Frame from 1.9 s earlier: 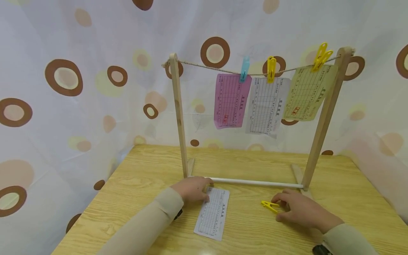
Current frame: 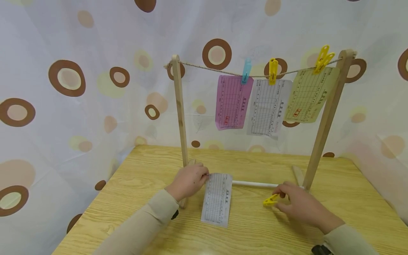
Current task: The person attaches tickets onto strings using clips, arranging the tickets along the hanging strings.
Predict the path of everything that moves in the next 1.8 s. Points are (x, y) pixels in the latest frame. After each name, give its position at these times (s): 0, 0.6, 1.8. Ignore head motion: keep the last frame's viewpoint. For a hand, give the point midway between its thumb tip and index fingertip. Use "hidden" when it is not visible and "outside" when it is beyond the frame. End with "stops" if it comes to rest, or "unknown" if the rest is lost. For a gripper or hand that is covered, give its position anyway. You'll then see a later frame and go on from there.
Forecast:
white paper ticket: (217, 199) (217, 187) (208, 141)
yellow clothespin: (272, 200) (267, 186) (242, 129)
left hand: (213, 176) (213, 168) (202, 128)
right hand: (274, 197) (272, 183) (253, 131)

